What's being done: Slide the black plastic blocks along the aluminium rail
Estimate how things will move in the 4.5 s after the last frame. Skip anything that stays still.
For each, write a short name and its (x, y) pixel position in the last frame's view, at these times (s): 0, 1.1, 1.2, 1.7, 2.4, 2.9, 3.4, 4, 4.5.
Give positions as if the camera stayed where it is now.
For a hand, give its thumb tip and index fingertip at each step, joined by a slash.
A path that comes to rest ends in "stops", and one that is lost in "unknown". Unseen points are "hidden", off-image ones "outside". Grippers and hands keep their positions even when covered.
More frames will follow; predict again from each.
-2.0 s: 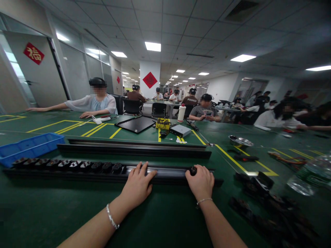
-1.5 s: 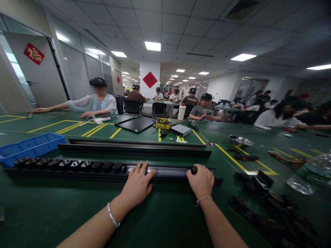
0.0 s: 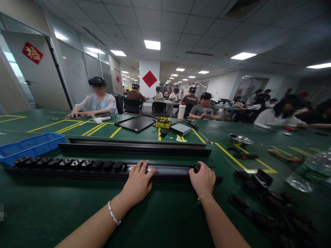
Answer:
black plastic block: (197, 168) (199, 168) (199, 168) (200, 168) (202, 168) (204, 168) stops
right hand: (194, 169)/(198, 163) (196, 169)/(201, 162) (196, 169)/(202, 162) (197, 169)/(201, 162) (199, 169)/(205, 162) (201, 169)/(206, 162) (203, 169)/(207, 162) (203, 169)/(207, 162) (203, 169)/(211, 163)

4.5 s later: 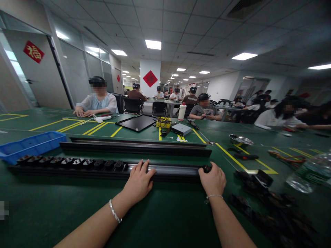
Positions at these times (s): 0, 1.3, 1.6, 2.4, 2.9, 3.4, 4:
black plastic block: (207, 168) (211, 168) (211, 169) (214, 168) (214, 169) (217, 169) (223, 170)
right hand: (203, 169)/(212, 163) (208, 169)/(214, 163) (208, 169)/(214, 162) (210, 169)/(214, 162) (211, 168)/(216, 162) (213, 169)/(218, 164) (218, 169)/(222, 166)

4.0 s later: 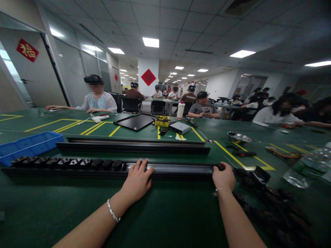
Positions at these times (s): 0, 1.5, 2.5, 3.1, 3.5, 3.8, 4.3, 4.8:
black plastic block: (221, 167) hidden hidden (238, 218) stops
left hand: (148, 179)/(153, 170) (149, 178)/(152, 170) (150, 174)/(152, 167) (131, 162)/(133, 159) (131, 163)/(133, 159) (131, 162)/(134, 160) stops
right hand: (216, 166)/(220, 163) (228, 194)/(219, 189) (195, 170)/(195, 165) (176, 171)/(175, 162) (182, 168)/(179, 162) stops

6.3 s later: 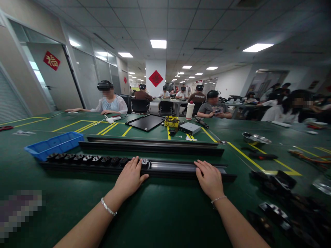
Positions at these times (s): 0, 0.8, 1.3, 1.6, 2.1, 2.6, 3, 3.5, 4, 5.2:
right hand: (198, 168)/(194, 163) (198, 168)/(194, 163) (189, 171)/(185, 163) (158, 165)/(160, 157) (148, 163)/(150, 159) (148, 164)/(151, 160) (147, 164)/(151, 160) (149, 163)/(152, 160) (150, 163)/(153, 161) (153, 163)/(156, 160)

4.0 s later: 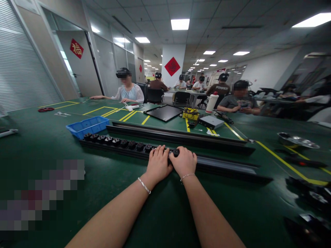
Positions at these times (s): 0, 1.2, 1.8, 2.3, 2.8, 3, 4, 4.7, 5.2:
black plastic block with shiny top: (175, 152) (178, 152) (180, 151) (181, 152) (182, 152) (182, 152) (182, 152) (184, 152) (185, 153)
right hand: (173, 153)/(176, 151) (176, 153)/(178, 151) (178, 154)/(178, 149) (179, 154)/(182, 152) (179, 154)/(181, 151) (179, 154)/(180, 151) (180, 153)/(181, 152) (182, 154)/(182, 152) (183, 154)/(187, 153)

